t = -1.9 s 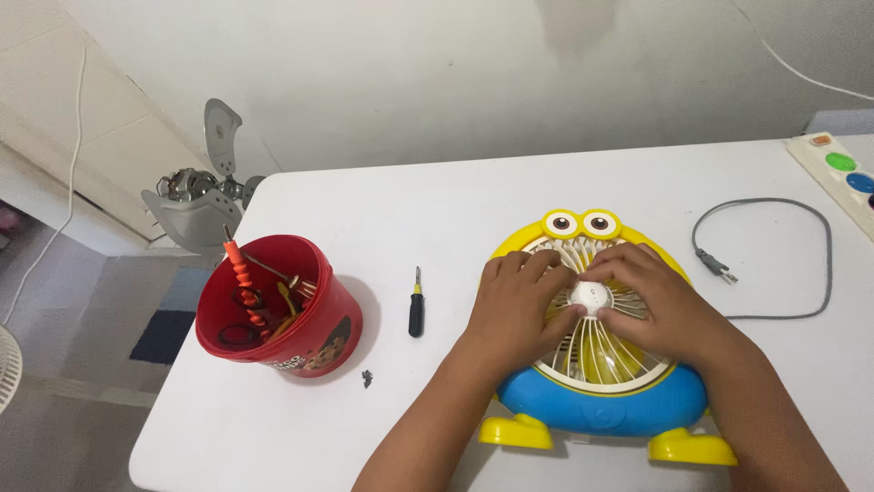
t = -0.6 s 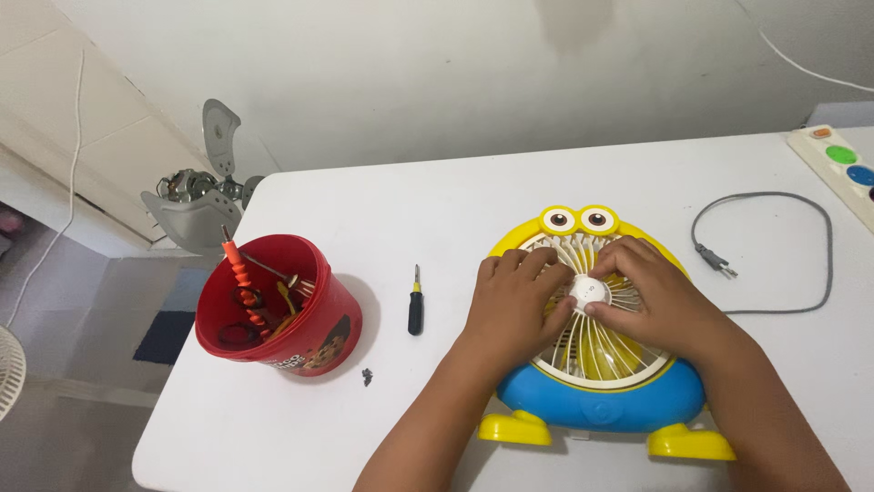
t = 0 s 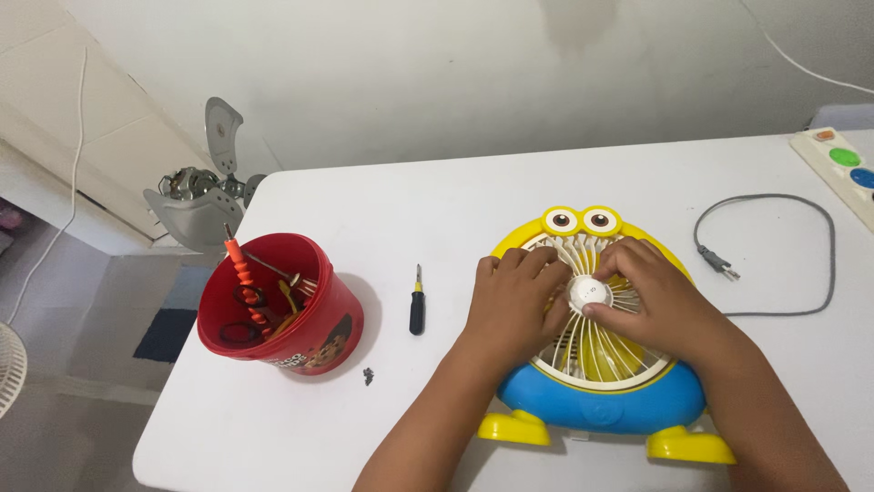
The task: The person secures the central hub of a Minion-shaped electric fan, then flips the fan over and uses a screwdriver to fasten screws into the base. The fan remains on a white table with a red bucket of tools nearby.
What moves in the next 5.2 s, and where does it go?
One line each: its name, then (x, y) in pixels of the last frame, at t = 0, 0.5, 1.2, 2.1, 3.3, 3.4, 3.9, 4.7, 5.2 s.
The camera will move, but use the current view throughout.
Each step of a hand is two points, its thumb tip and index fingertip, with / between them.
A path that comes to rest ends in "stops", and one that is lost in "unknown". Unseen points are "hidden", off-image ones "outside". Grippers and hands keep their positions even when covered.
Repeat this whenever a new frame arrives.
left hand: (562, 299)/(564, 276) (573, 305)/(566, 277) (579, 304)/(565, 285) (573, 300)/(563, 280) (567, 296)/(560, 284) (568, 295)/(561, 285) (577, 313)/(564, 279) (575, 307)/(564, 279) (572, 305)/(563, 281)

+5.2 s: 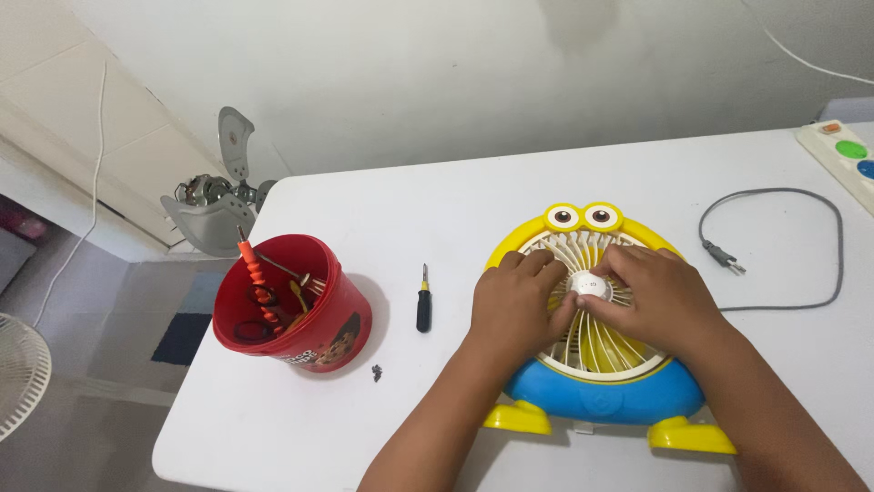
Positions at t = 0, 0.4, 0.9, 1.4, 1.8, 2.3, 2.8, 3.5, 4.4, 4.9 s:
yellow and blue Minion fan: (597, 321) (599, 324) (599, 322) (599, 324) (601, 328) (599, 337) (603, 342) (593, 330) (594, 321) (583, 321)
left hand: (570, 297)/(561, 275) (578, 303)/(571, 272) (580, 305)/(575, 269) (578, 305)/(580, 273) (578, 308)/(583, 276) (558, 308)/(550, 266) (497, 363)/(472, 315) (476, 343)/(478, 347) (493, 295)/(499, 293) (491, 299)/(492, 299)
right hand: (581, 304)/(606, 283) (593, 307)/(596, 268) (593, 308)/(594, 276) (593, 308)/(604, 285) (593, 309)/(604, 285) (595, 319)/(611, 285) (681, 296)/(698, 280) (706, 313)/(705, 319) (731, 287)/(715, 295) (753, 404)/(726, 396)

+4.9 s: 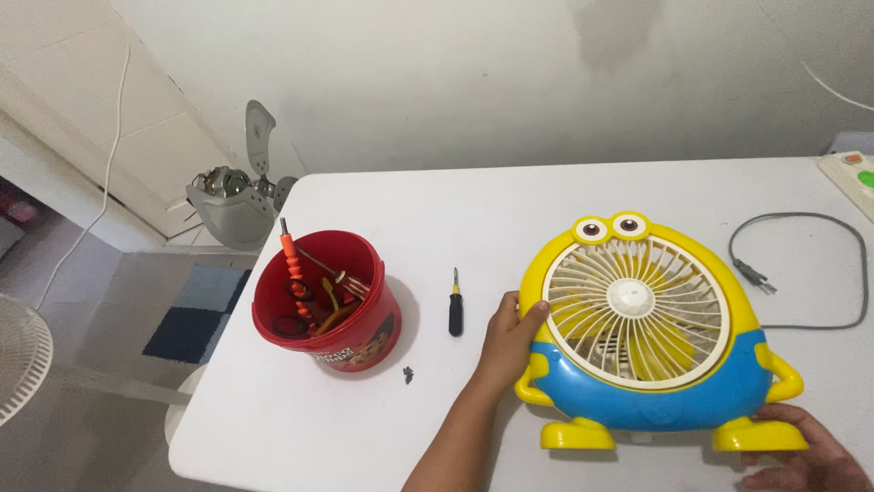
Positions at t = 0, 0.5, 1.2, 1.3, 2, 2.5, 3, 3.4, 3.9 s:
yellow and blue Minion fan: (639, 328) (667, 326) (679, 310) (680, 307) (579, 285) (586, 286) stops
left hand: (544, 304)/(540, 305) (553, 311)/(557, 311) (561, 313)/(567, 303) (550, 306)/(556, 297) (487, 279)/(518, 282) (502, 294)/(500, 281) (503, 298)/(497, 287) (509, 295)/(495, 287) (509, 293)/(498, 288)
right hand: (786, 417)/(754, 408) (760, 414)/(818, 402) (706, 364)/(770, 363) (673, 361)/(723, 352) (511, 372)/(494, 353) (526, 369)/(495, 351) (513, 409)/(495, 384) (692, 306)/(691, 294) (682, 322)/(682, 317)

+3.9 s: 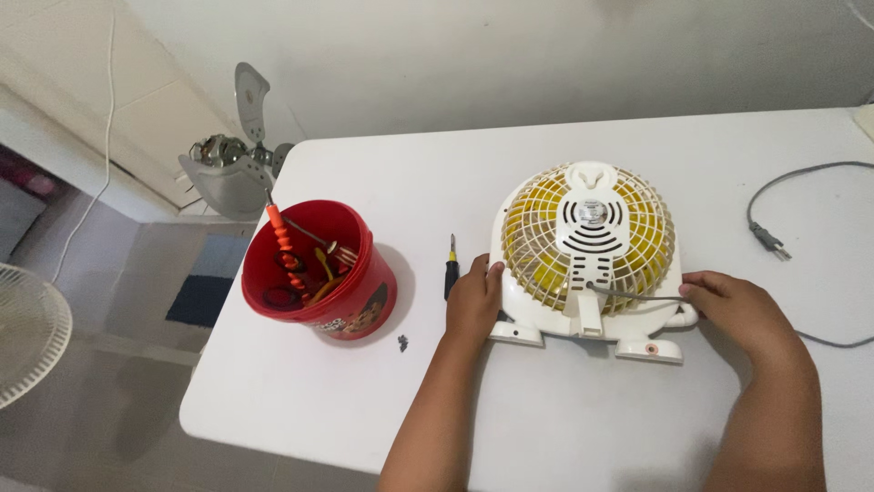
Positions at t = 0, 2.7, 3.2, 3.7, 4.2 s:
left hand: (499, 264)/(490, 259) (391, 362)/(391, 357) (393, 357)/(391, 361) (414, 357)/(406, 346) (533, 318)/(519, 303)
right hand: (685, 290)/(686, 285) (672, 276)/(672, 277) (626, 275)/(630, 268) (589, 295)/(591, 285) (535, 332)/(544, 318)

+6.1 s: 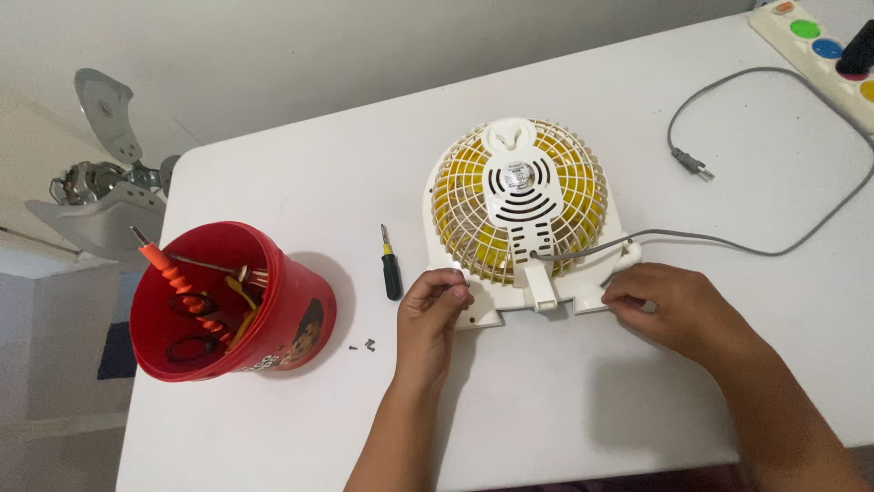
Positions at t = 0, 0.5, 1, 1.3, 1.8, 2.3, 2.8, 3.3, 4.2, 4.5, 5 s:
black and yellow screwdriver: (391, 265) (391, 265) (391, 265) (391, 265) (391, 265) (394, 270) (398, 270) (391, 268) (649, 261) (635, 269) (617, 298)
small dark screw: (467, 284) (466, 284) (479, 302) (461, 307) (455, 333) hidden hidden hidden hidden hidden hidden
left hand: (463, 289)/(461, 282) (462, 287)/(460, 280) (471, 302)/(467, 289) (457, 306)/(455, 284) (418, 310)/(425, 294) (374, 316)/(370, 298) (395, 309)/(373, 289) (372, 296)/(359, 283) (592, 393)/(593, 359) (595, 395)/(597, 345) (597, 398)/(594, 346)
right hand: (611, 311)/(610, 297) (606, 304)/(609, 297) (536, 343)/(532, 314) (469, 322)/(461, 308) (475, 345)/(458, 326) (476, 332)/(446, 311) (481, 334)/(460, 312) (457, 344)/(449, 323) (632, 279)/(635, 246) (627, 282)/(659, 236) (606, 307)/(623, 267)

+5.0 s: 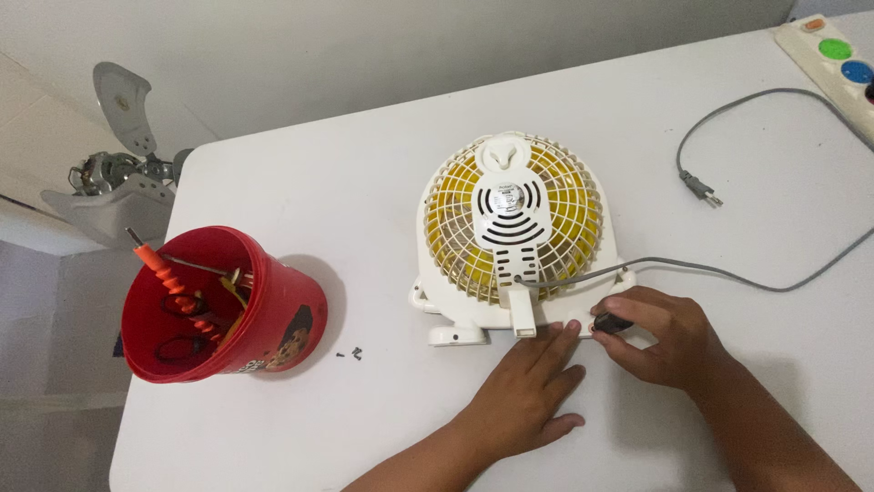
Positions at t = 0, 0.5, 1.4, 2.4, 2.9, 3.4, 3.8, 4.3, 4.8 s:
left hand: (579, 428)/(579, 375) (575, 424)/(577, 372) (576, 385)/(576, 342) (574, 389)/(578, 345) stops
right hand: (594, 335)/(611, 297) (617, 327)/(620, 305) (609, 327)/(619, 312) (590, 335)/(625, 313) (597, 329)/(616, 322) (622, 324)/(620, 315) (594, 337)/(618, 323) (621, 322)/(624, 313) (627, 327)/(626, 316)

